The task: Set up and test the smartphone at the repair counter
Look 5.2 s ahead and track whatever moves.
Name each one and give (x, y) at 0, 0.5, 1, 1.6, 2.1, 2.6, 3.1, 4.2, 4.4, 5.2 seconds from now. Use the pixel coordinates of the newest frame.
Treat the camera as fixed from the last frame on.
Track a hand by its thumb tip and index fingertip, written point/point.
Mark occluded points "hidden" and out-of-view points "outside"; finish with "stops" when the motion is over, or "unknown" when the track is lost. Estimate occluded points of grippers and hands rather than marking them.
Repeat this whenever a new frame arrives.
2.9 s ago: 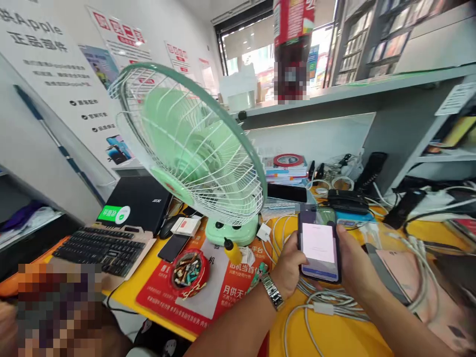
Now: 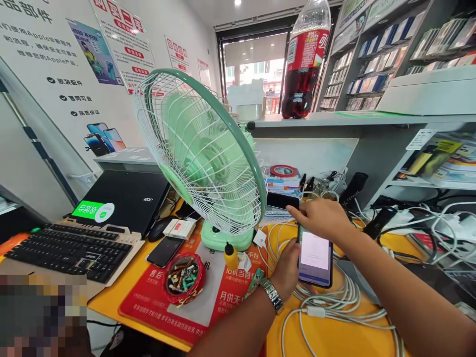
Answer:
dark-framed smartphone with lit screen: (315, 254) (314, 251) (313, 249) (308, 246) (307, 246) (308, 246) (312, 249) stops
left hand: (303, 243)/(314, 242) (301, 243)/(311, 242) (299, 241)/(311, 241) (302, 247)/(304, 237) (298, 245)/(303, 237) (296, 245)/(303, 235) (299, 245)/(308, 240) stops
right hand: (288, 208)/(307, 222) (315, 203)/(312, 216) (324, 212)/(309, 216) (320, 243)/(307, 235) (321, 244)/(306, 234) (312, 248)/(305, 237) (314, 244)/(309, 238) (322, 247)/(313, 246) (321, 258)/(311, 242) (322, 245)/(313, 246)

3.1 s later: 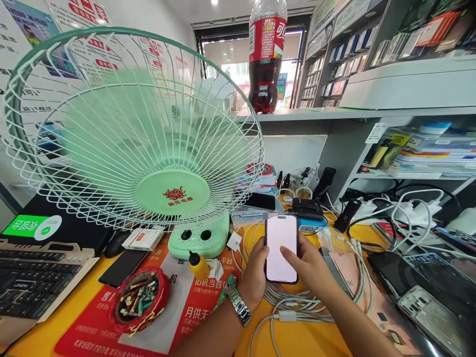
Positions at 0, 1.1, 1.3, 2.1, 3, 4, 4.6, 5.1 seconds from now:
dark-framed smartphone with lit screen: (282, 249) (284, 252) (282, 251) (283, 252) (275, 244) (271, 240) stops
left hand: (269, 245)/(279, 239) (271, 245)/(282, 239) (269, 244)/(281, 239) (267, 242)/(281, 239) (262, 238)/(272, 231) (256, 238)/(265, 227) stops
right hand: (283, 243)/(280, 236) (292, 245)/(284, 245) (290, 257)/(282, 241) (292, 243)/(283, 245) (282, 254)/(276, 243) (272, 267)/(275, 228) (270, 269)/(277, 226) (276, 264)/(274, 231)

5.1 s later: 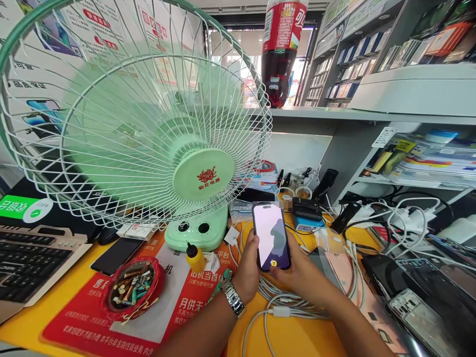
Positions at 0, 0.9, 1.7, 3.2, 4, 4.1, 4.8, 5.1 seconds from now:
dark-framed smartphone with lit screen: (271, 237) (273, 239) (275, 241) (287, 250) (286, 250) (286, 249) (285, 252) (284, 254)
left hand: (257, 234)/(265, 222) (262, 236)/(271, 227) (262, 233)/(273, 227) (269, 241)/(283, 235) (268, 241)/(280, 232) (270, 242)/(281, 232) (263, 235)/(282, 234) (263, 235)/(282, 234)
right hand: (274, 261)/(273, 229) (270, 260)/(275, 230) (277, 247)/(275, 236) (276, 232)/(301, 207) (274, 232)/(296, 206) (277, 220)/(292, 206) (300, 220)/(291, 209) (298, 240)/(291, 210)

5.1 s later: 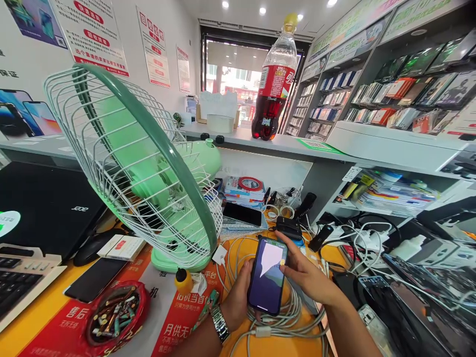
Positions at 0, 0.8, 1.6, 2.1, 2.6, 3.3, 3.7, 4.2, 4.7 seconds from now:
dark-framed smartphone with lit screen: (268, 276) (267, 274) (268, 274) (269, 275) (267, 274) (260, 267) (256, 262) stops
right hand: (281, 263)/(276, 234) (276, 245)/(271, 240) (270, 254)/(270, 240) (270, 247)/(269, 242) (268, 249)/(265, 238) (288, 245)/(287, 234) (271, 266)/(263, 257) (269, 268)/(260, 255) (268, 275)/(260, 254)

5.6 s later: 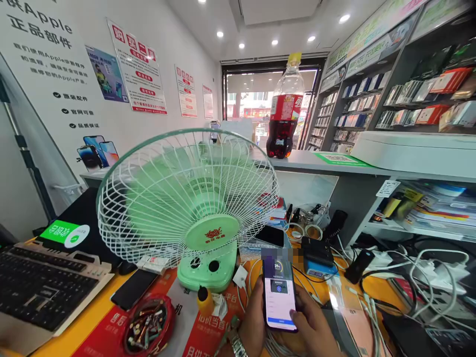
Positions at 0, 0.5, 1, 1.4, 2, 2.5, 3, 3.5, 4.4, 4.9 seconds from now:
dark-framed smartphone with lit screen: (279, 292) (280, 292) (281, 293) (282, 296) (284, 304) (283, 306) (282, 306) (282, 303) (282, 292) (283, 293)

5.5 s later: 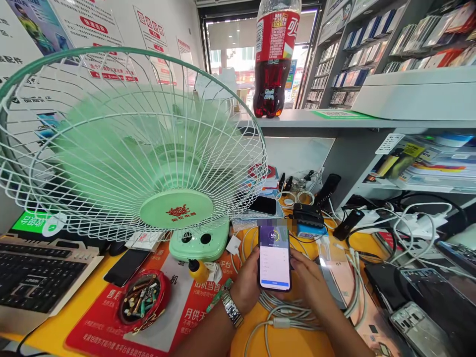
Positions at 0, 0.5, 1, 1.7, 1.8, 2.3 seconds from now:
left hand: (261, 246)/(279, 247) (260, 247)/(276, 247) (260, 246)/(276, 247) (260, 246)/(275, 245) (260, 246)/(275, 245) (269, 256)/(267, 239)

